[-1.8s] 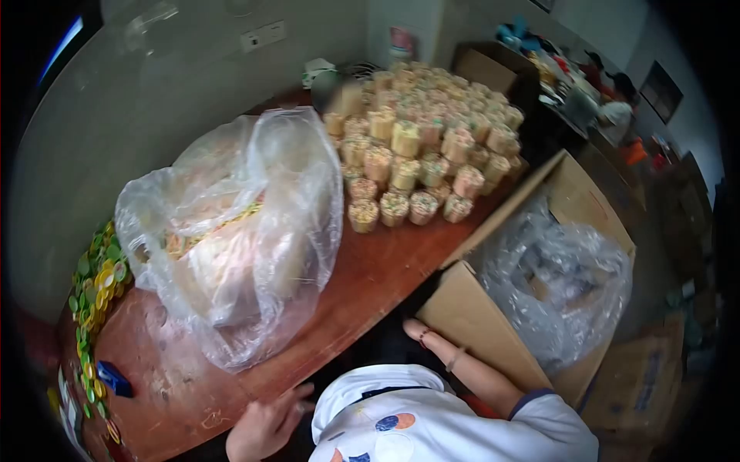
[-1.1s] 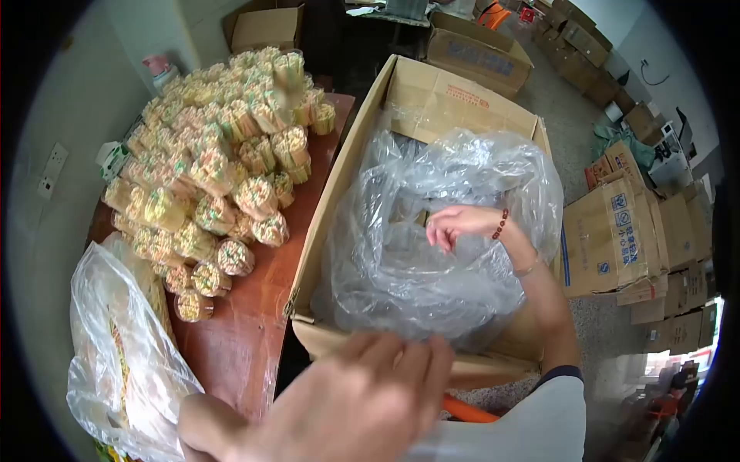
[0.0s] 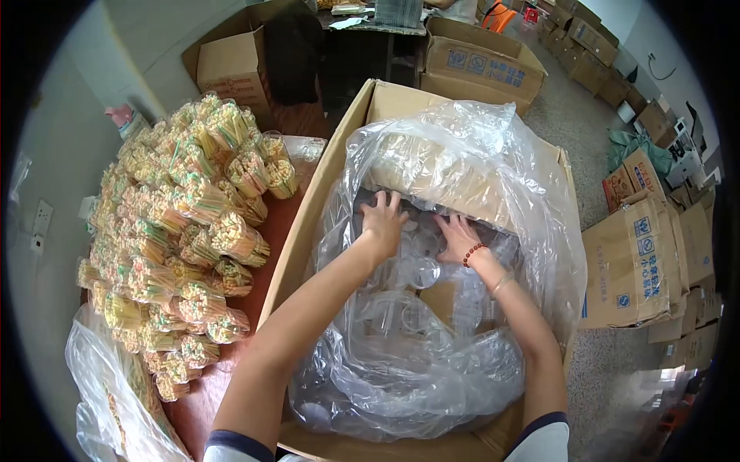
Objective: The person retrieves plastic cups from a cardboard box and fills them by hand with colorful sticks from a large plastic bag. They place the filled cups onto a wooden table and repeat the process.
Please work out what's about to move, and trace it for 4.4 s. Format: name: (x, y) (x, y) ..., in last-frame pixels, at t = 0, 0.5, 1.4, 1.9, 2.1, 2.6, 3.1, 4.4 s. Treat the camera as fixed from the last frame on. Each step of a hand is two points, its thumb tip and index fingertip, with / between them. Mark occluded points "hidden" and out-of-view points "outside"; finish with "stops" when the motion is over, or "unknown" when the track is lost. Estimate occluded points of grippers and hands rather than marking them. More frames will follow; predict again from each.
large plastic bag of colorful sticks: (116, 395) (116, 395) (116, 395) (116, 395) (116, 395) (116, 395) (136, 403) (140, 410)
clear plastic cup: hidden hidden (171, 441) (187, 443) (185, 447) (183, 455) stops
clear plastic cup: hidden hidden (182, 416) (193, 423) (181, 426) (171, 431) stops
clear plastic cup: hidden hidden (177, 438) (194, 445) (199, 430) (188, 425) stops
clear plastic cup: hidden hidden hidden (225, 445) (228, 432) (205, 442) stops
clear plastic cup: hidden hidden (213, 313) (187, 393) (198, 384) (204, 384) stops
left hand: (387, 244)/(401, 216) (398, 244)/(397, 229) outside/(185, 457) (216, 455)/(199, 438) outside/(197, 451) outside/(121, 454) (79, 406)/(63, 392) outside/(176, 460)
right hand: (437, 258)/(434, 211) (434, 278)/(429, 232) (240, 449)/(181, 413) (196, 433)/(188, 433) (207, 421)/(196, 419) (200, 433)/(180, 427) (83, 379)/(70, 376) (120, 448)/(106, 434)

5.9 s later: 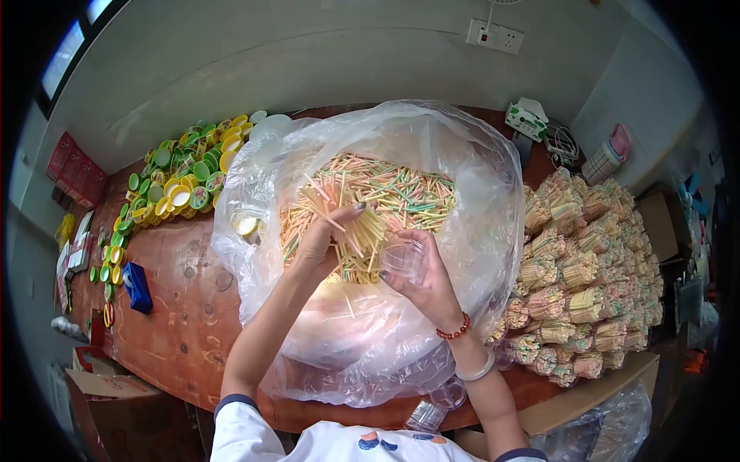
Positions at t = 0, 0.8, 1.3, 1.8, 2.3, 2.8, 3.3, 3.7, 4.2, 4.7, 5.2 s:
clear plastic cup: (404, 259) (390, 244) (416, 214) (421, 228) (395, 235) (399, 230) (396, 226) (546, 201) (591, 192) (602, 200) hidden
clear plastic cup: (427, 417) (427, 417) (427, 417) (427, 417) (427, 417) (427, 417) (427, 417) (427, 417) (475, 439) (492, 427) (456, 251)
bunch of colorful sticks: (347, 222) (381, 217) (420, 200) (421, 222) (392, 227) (399, 226) (400, 225) (555, 202) (594, 194) (605, 202) hidden
left hand: (360, 212)/(360, 198) (390, 204)/(391, 189) (352, 245)/(379, 206) (353, 233)/(358, 207) (390, 206)/(398, 196) (396, 218)/(390, 196) (398, 233)/(404, 216) (366, 234)/(370, 198) (468, 439)/(489, 443) (483, 422)/(511, 413) (349, 280)/(375, 228)
right hand: (382, 278)/(399, 236) (356, 255)/(379, 212) (396, 229)/(401, 199) (396, 248)/(418, 202) (365, 254)/(391, 207) (378, 247)/(403, 206) (380, 239)/(416, 206) (535, 217)/(563, 193) (589, 182)/(603, 192) (590, 205)/(609, 193) (452, 251)/(459, 227)

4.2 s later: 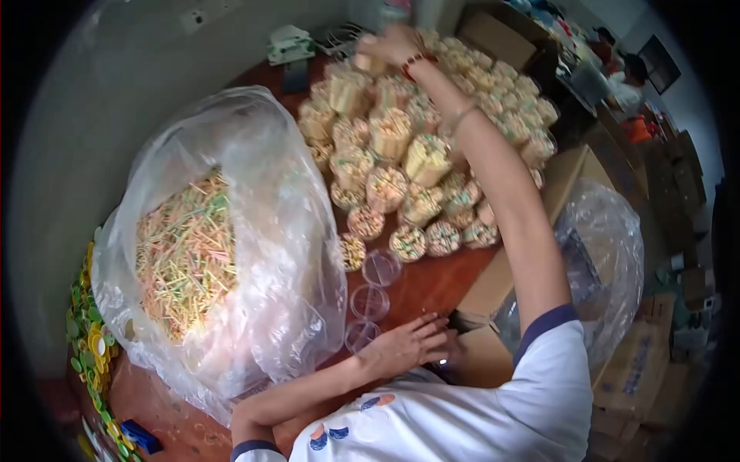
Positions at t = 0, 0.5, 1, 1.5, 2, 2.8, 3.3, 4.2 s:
clear plastic cup: (445, 350) (443, 331) (268, 206) (280, 243) (219, 243) (233, 227) (233, 229) (211, 229)
bunch of colorful sticks: hidden hidden hidden (177, 257) (124, 243) (193, 229) (195, 227) (176, 238)
left hand: (427, 361)/(453, 350) (413, 345)/(432, 319) (192, 316)/(167, 268) (174, 274)/(161, 240) (129, 234)/(132, 223) (200, 275)/(186, 238) (143, 251)/(155, 240) (141, 225)/(152, 207)
right hand: (355, 51)/(383, 47) (362, 70)/(380, 44) (202, 244)/(207, 214) (225, 295)/(219, 241) (183, 288)/(174, 243) (199, 259)/(190, 215) (187, 256)/(183, 226) (180, 262)/(177, 219)

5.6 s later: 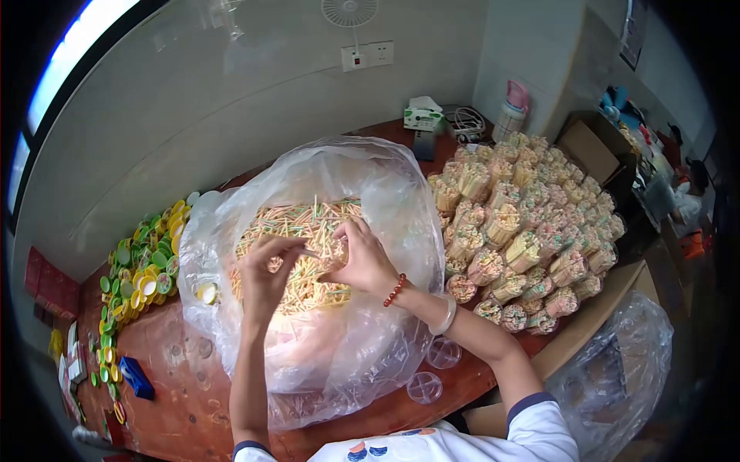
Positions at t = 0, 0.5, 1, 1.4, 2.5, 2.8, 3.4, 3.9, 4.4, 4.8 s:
clear plastic cup: (331, 252) (428, 134) (479, 145) stops
clear plastic cup: (442, 351) (442, 351) (443, 354) (422, 326) (319, 255) (301, 262) (322, 229) (335, 231) (316, 243) (316, 241)
bunch of colorful sticks: (330, 247) (427, 132) (480, 146) hidden hidden hidden hidden hidden hidden hidden
bunch of colorful sticks: hidden hidden hidden hidden (242, 237) (256, 231) (312, 222) (326, 222) (307, 239) (308, 234)
left hand: (296, 253)/(297, 236) (276, 227)/(274, 202) (437, 374)/(451, 357) (403, 356)/(403, 345) (265, 248)/(257, 230) (269, 224)/(272, 222) (280, 277)/(269, 228) (283, 258)/(273, 243) (288, 218)/(288, 209) (281, 213)/(283, 195)
right hand: (321, 274)/(339, 233) (410, 138)/(436, 117) (460, 141)/(481, 125) (408, 335)/(374, 277) (298, 264)/(307, 234) (285, 281)/(294, 247) (300, 250)/(309, 219) (311, 241)/(321, 214) (298, 265)/(304, 229) (296, 260)/(301, 226)

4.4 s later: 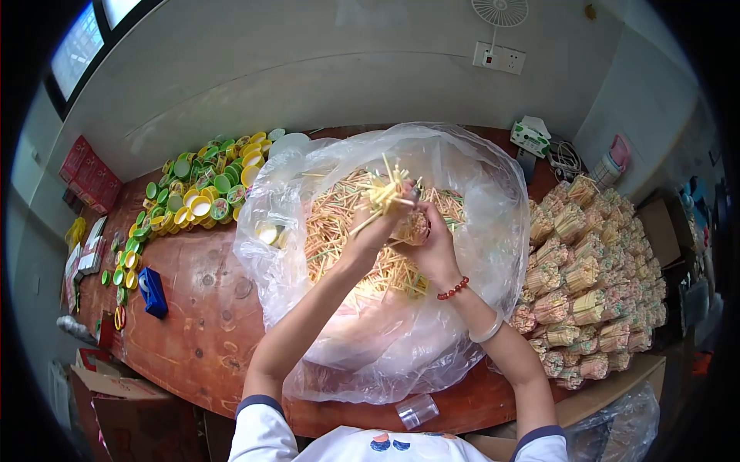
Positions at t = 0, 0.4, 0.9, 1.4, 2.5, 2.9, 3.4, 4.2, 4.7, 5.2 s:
clear plastic cup: (409, 225) (411, 223) (421, 222) (424, 233) (420, 240) (420, 249) (419, 260) (416, 258) (413, 259) (426, 282)
bunch of colorful sticks: (408, 219) (410, 215) (420, 213) (422, 229) (419, 236) (419, 248) (417, 258) (414, 256) (412, 258) (421, 279)
left hand: (406, 193)/(403, 182) (404, 186)/(404, 166) (413, 222)/(418, 202) (417, 221)/(417, 193) (409, 224)/(409, 204) (412, 239)/(412, 226) (416, 266)/(425, 252) (390, 254)/(403, 239) (395, 281)/(404, 273) (425, 272)/(437, 245)
right hand: (389, 242)/(408, 208) (389, 236)/(405, 203) (394, 236)/(422, 203) (398, 250)/(433, 204) (392, 256)/(427, 217) (393, 266)/(429, 224) (392, 272)/(423, 228) (389, 272)/(426, 227) (389, 273)/(422, 232) (392, 293)/(434, 242)

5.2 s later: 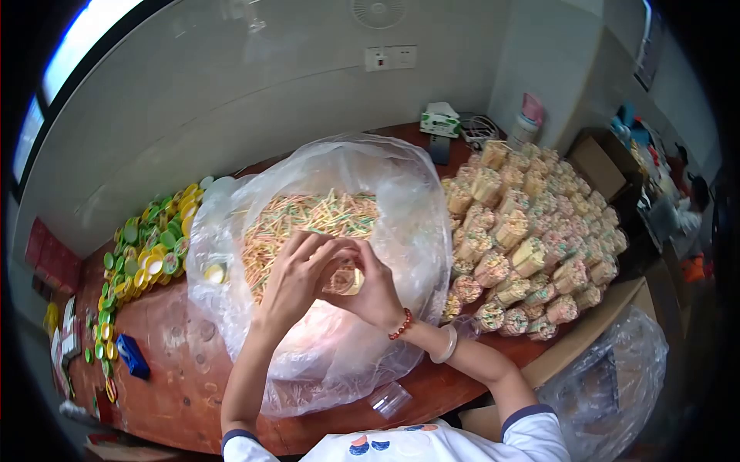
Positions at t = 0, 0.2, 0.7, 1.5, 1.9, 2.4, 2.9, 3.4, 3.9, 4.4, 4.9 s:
clear plastic cup: (341, 275) (372, 267) (487, 137) (492, 149) hidden hidden hidden hidden hidden hidden hidden
clear plastic cup: (390, 400) (390, 400) (390, 400) (390, 400) (397, 397) (345, 321) (380, 308) (386, 309) (378, 273) (336, 249) (327, 246)
bunch of colorful sticks: (341, 275) (372, 267) (487, 137) (492, 149) hidden hidden hidden hidden hidden hidden hidden
bunch of colorful sticks: hidden hidden hidden hidden hidden hidden hidden hidden (313, 254) (276, 205) (299, 227)
left hand: (339, 267)/(341, 241) (375, 272)/(372, 215) (374, 251)/(383, 223) (326, 265)/(330, 247) (390, 401)/(413, 391) (319, 328)/(324, 303) (296, 287)/(319, 241) (319, 286)/(355, 283) (317, 267)/(310, 236) (291, 209)/(298, 198) (313, 222)/(314, 206)
right hand: (320, 294)/(343, 240) (359, 283)/(377, 229) (477, 134)/(493, 124) (476, 148)/(494, 139) (403, 261)/(403, 237) (329, 353)/(321, 298) (349, 324)/(370, 293) (353, 323)/(371, 288) (350, 283)/(364, 254) (318, 260)/(331, 233) (299, 261)/(321, 228)

